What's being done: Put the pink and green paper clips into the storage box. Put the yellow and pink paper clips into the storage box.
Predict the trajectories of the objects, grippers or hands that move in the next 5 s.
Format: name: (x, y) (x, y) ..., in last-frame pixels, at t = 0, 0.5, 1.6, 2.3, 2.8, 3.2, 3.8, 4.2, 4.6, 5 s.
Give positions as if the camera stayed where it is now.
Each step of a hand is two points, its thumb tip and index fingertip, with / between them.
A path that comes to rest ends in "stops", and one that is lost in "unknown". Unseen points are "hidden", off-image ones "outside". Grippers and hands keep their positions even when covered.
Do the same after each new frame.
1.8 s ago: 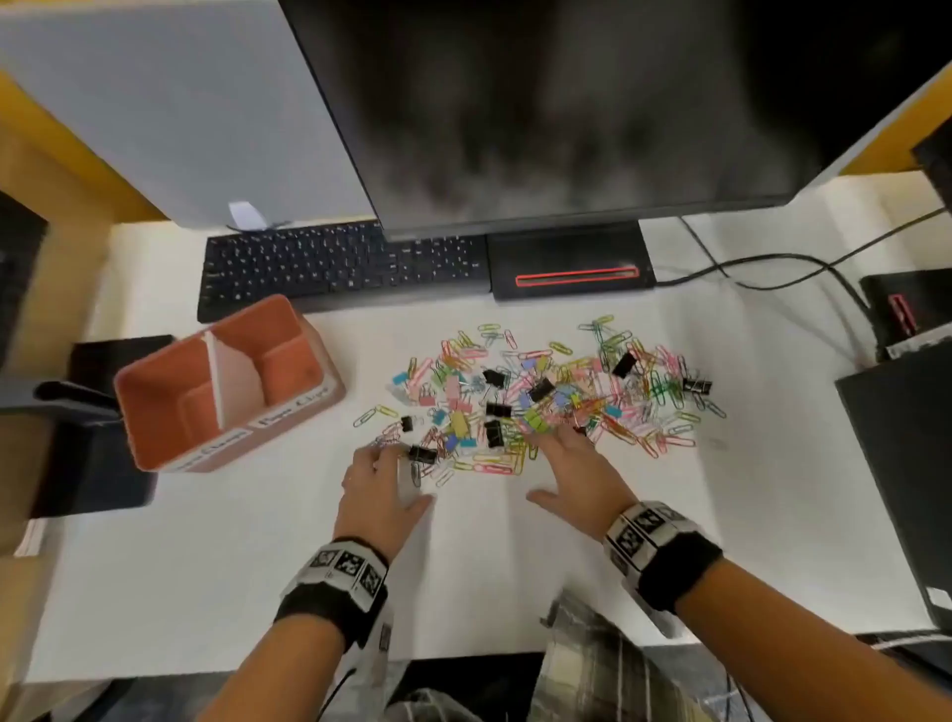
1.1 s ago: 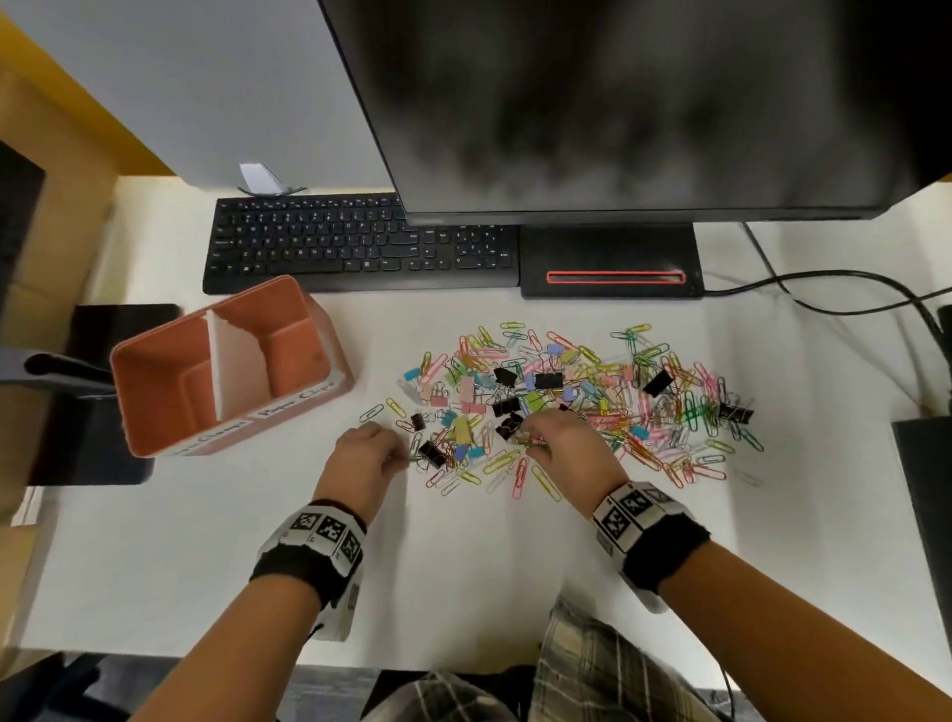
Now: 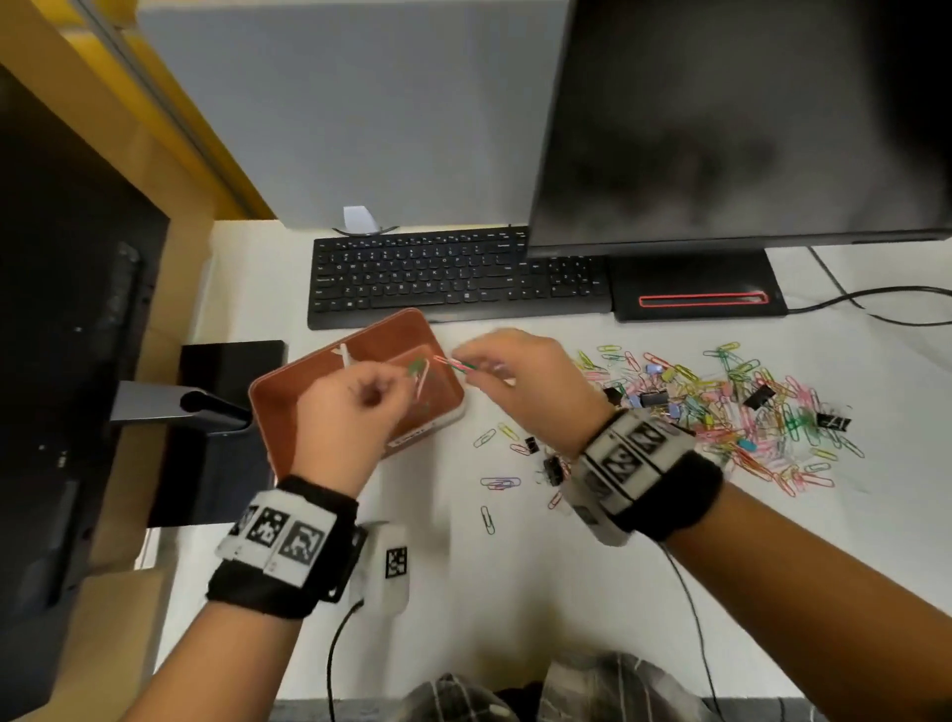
pink and green paper clips: (451, 363) (397, 362) (397, 362) (397, 362) (397, 362) (397, 362) (397, 362) (397, 362) (397, 362) hidden
yellow and pale pink paper clips: hidden hidden (581, 374) (570, 385) (406, 350) (395, 387) (395, 387) (395, 387) (395, 387) hidden
purple paper clips: (500, 482) (500, 482) (513, 453) (507, 452) (416, 387) (393, 423) (393, 423) (393, 423) (393, 423) hidden
yellow and pink paper clips: hidden hidden hidden hidden hidden (569, 383) (573, 406) (576, 396) (588, 381) (433, 348)
silver paper clip: hidden hidden hidden hidden hidden hidden hidden hidden (532, 406) (414, 375)
left hand: (411, 381)/(416, 385) (493, 466)/(487, 417) (522, 449)/(523, 423) (517, 445)/(515, 450) (417, 398)/(405, 366) (501, 451)/(516, 426) (507, 438)/(515, 440) (532, 413)/(532, 419) (527, 406)/(525, 410) (412, 355)/(402, 356)
right hand: (468, 372)/(451, 360) (572, 357)/(559, 339) (587, 366)/(587, 365) (578, 375)/(571, 376) (409, 353)/(405, 333) (585, 377)/(568, 367) (577, 404)/(578, 404) (582, 395)/(582, 394) (596, 381)/(594, 379) (448, 344)/(445, 340)

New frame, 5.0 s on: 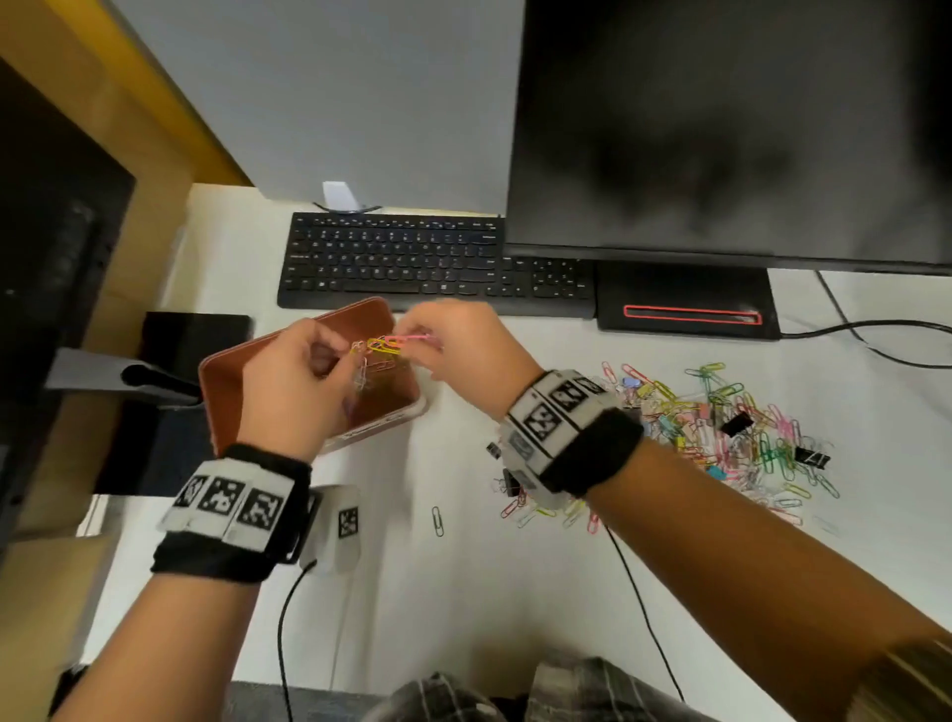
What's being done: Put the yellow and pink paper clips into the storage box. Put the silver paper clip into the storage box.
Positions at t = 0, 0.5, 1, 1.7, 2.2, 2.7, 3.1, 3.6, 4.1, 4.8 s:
yellow and pink paper clips: (393, 342) (371, 352) (371, 352) hidden hidden hidden hidden hidden hidden hidden
dark metal paper clip: (437, 521) (434, 522) hidden hidden (455, 475) (461, 486) hidden hidden hidden hidden
small black binder clip: (493, 448) (492, 448) (533, 379) (522, 401) stops
wide black binder clip: (511, 481) (511, 481) (511, 481) (500, 460) (487, 456) (488, 455) (490, 456) (476, 445) (452, 425) (457, 443)
yellow paper clip: hidden hidden hidden (543, 508) (538, 507) (533, 476) (528, 463) stops
left hand: (358, 351)/(347, 351) (433, 533)/(454, 504) (436, 509)/(448, 508) (496, 495)/(502, 476) (468, 487)/(467, 463) (470, 505)/(467, 485) (474, 486)/(481, 479) (467, 460)/(471, 455) (449, 458)/(452, 445) (444, 468)/(452, 463)
right hand: (398, 343)/(397, 337) (488, 464)/(482, 437) (533, 387)/(529, 376) (560, 466)/(553, 445) (541, 502)/(523, 472) (546, 465)/(534, 470) (534, 427)/(521, 421) (533, 425)/(530, 433) (495, 442)/(489, 440) (534, 449)/(527, 450)

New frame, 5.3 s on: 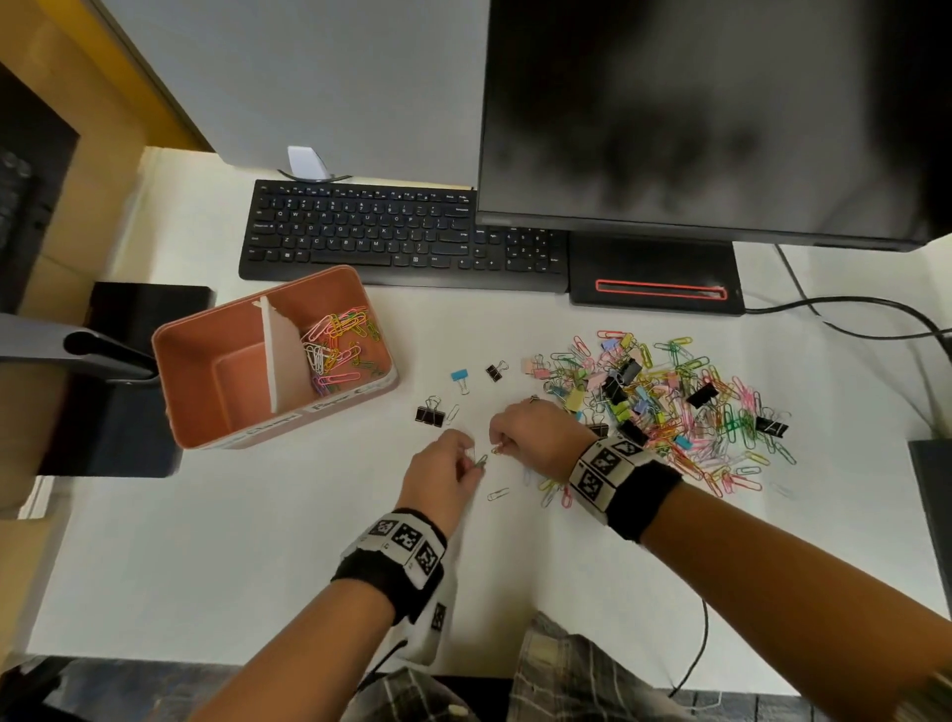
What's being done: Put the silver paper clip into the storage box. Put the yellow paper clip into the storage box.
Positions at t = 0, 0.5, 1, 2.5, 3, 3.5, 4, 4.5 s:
long silver paper clip: (480, 462) (418, 449) (419, 452) hidden hidden hidden hidden hidden
small violet binder clip: hidden hidden hidden (546, 450) (546, 450) (524, 432) (518, 424) (515, 431)
left hand: (482, 467)/(477, 447) (408, 457)/(416, 443) (392, 473)/(409, 455) (494, 492)/(494, 497) (529, 471)/(530, 469) (512, 445)/(521, 426) (518, 479)/(520, 478) (513, 464)/(518, 462)
right hand: (503, 440)/(496, 440) (462, 425)/(454, 429) (473, 429)/(458, 433) (593, 494)/(588, 448) (569, 470)/(566, 445) (588, 466)/(573, 456) (604, 477)/(601, 477) (604, 463)/(587, 456)

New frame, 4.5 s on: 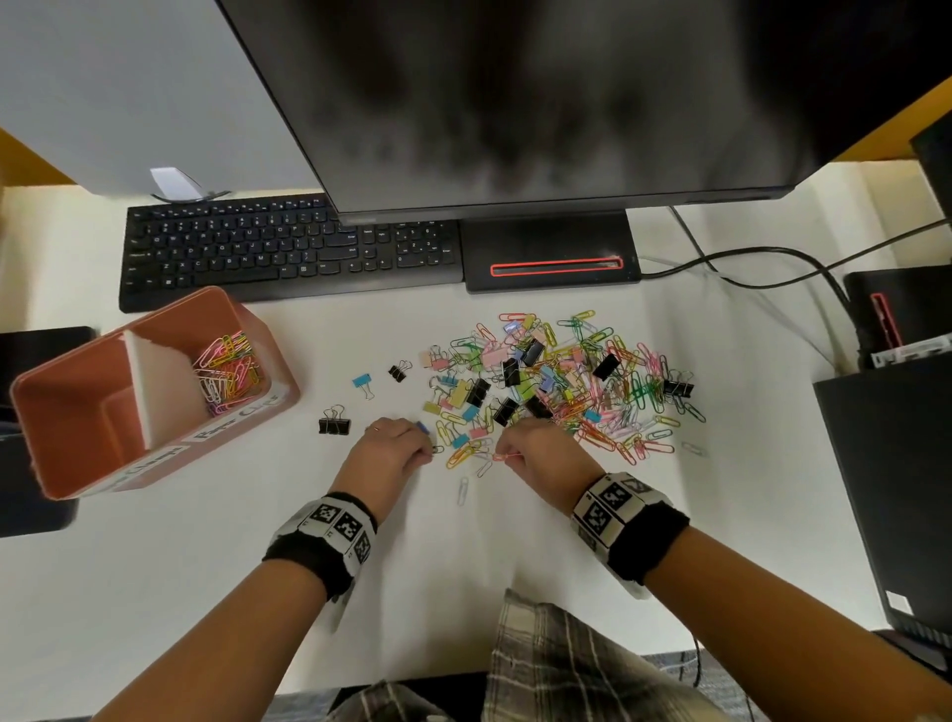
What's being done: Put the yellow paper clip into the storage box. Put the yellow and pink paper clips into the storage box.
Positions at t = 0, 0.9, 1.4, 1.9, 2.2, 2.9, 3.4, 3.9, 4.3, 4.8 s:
yellow and pink paper clips: (501, 457) (469, 453) (479, 453) (233, 355) (191, 351) hidden hidden hidden hidden hidden
small violet binder clip: (421, 429) (399, 386) (399, 386) (399, 386) (399, 386) (399, 386) (399, 386) (399, 386) (399, 386) hidden
yellow paper clip: hidden hidden hidden hidden hidden hidden hidden (420, 334) (380, 320) hidden
green and pink paper clips: hidden hidden hidden hidden hidden hidden (467, 349) (477, 365) (478, 335) (171, 356)
left hand: (424, 462)/(426, 460) (439, 435)/(442, 430) (410, 460)/(419, 452) (196, 365)/(194, 368) (172, 368)/(171, 332) (421, 390)/(429, 377) (449, 377)/(451, 351) (412, 338)/(418, 336) (374, 328)/(379, 329) (125, 356)/(146, 327)
right hand: (512, 448)/(499, 444) (490, 449)/(484, 447) (494, 456)/(496, 465) (257, 366)/(256, 367) (201, 344)/(208, 318) (466, 404)/(477, 342) (471, 372)/(461, 338) (484, 365)/(476, 365) (479, 336)/(475, 338) (154, 363)/(160, 338)

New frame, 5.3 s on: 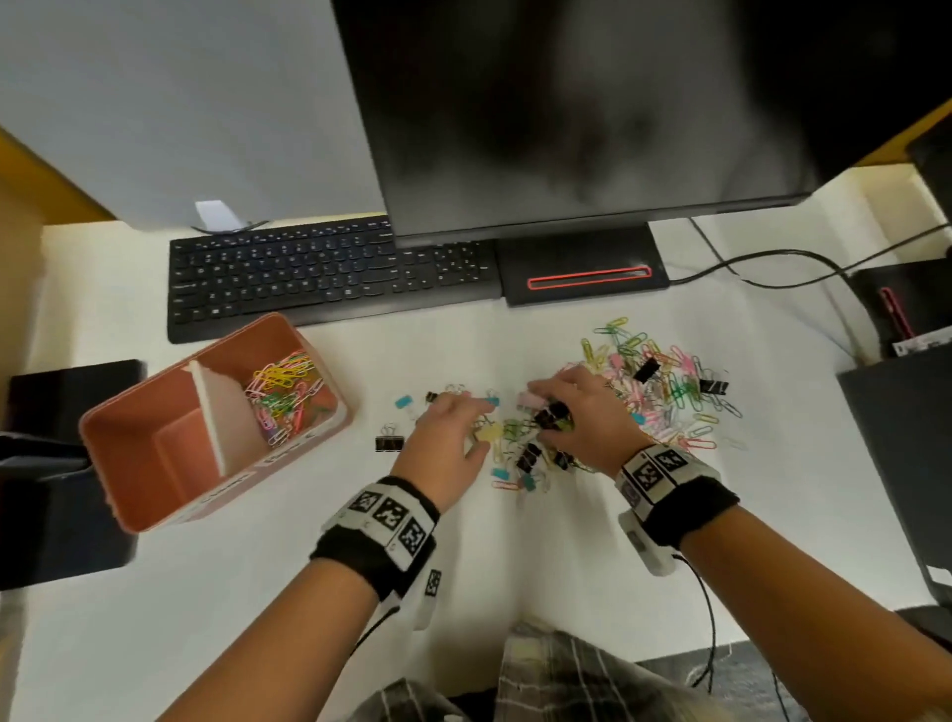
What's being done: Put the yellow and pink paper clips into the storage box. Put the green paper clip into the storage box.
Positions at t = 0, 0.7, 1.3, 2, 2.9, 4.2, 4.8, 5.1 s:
yellow binder clip: (488, 432) (448, 420) stops
yellow-green paper clips: hidden hidden hidden hidden (539, 458) (562, 470) (503, 423) (500, 423)
left hand: (484, 440)/(496, 405) (452, 426)/(457, 414) (491, 447)/(496, 436) (509, 491)/(509, 471) (530, 507)/(526, 503) (510, 488)/(516, 485) (447, 505)/(453, 500) (439, 506)/(447, 504)
right hand: (542, 434)/(534, 391) (573, 374)/(562, 364) (554, 432)/(538, 429) (553, 455)/(545, 456) (550, 462)/(542, 452) (574, 463)/(565, 464) (509, 423)/(506, 420) (505, 424)/(495, 418)

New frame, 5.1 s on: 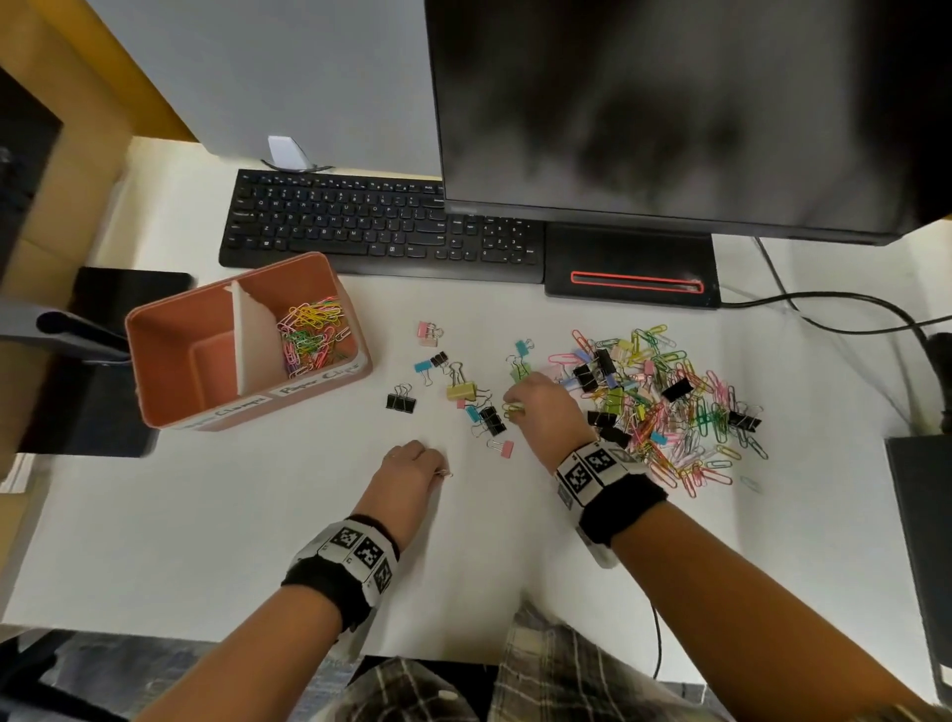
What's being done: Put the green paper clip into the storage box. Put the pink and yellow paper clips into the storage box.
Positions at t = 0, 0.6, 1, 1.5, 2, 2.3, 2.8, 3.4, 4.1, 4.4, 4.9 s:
yellow-green paper clips: (512, 408) (480, 394) (288, 306) hidden hidden hidden hidden hidden hidden hidden hidden
long pink paper clip: hidden hidden hidden hidden (576, 346) (576, 346) (576, 346) (576, 346) (585, 349) (594, 348) (614, 349)
yellow paper clips: hidden hidden hidden hidden (618, 340) (618, 340) (617, 382) (611, 371) (622, 388) (675, 340) (667, 342)
left hand: (434, 473)/(442, 474) (360, 384)/(364, 388) (259, 301)/(265, 275) (611, 385)/(621, 345) (551, 402)/(551, 409) (510, 372)/(536, 371) (527, 384)/(535, 385) (558, 335)/(576, 326) (570, 352)/(568, 340) (585, 343)/(583, 346) (606, 353)/(601, 349)
right hand: (516, 410)/(508, 402) (495, 386)/(493, 396) (294, 314)/(305, 295) (642, 358)/(643, 339) (625, 386)/(616, 361) (644, 378)/(624, 342) (624, 383)/(618, 377) (612, 380)/(604, 367) (621, 387)/(610, 391) (676, 344)/(667, 336) (665, 347)/(661, 346)

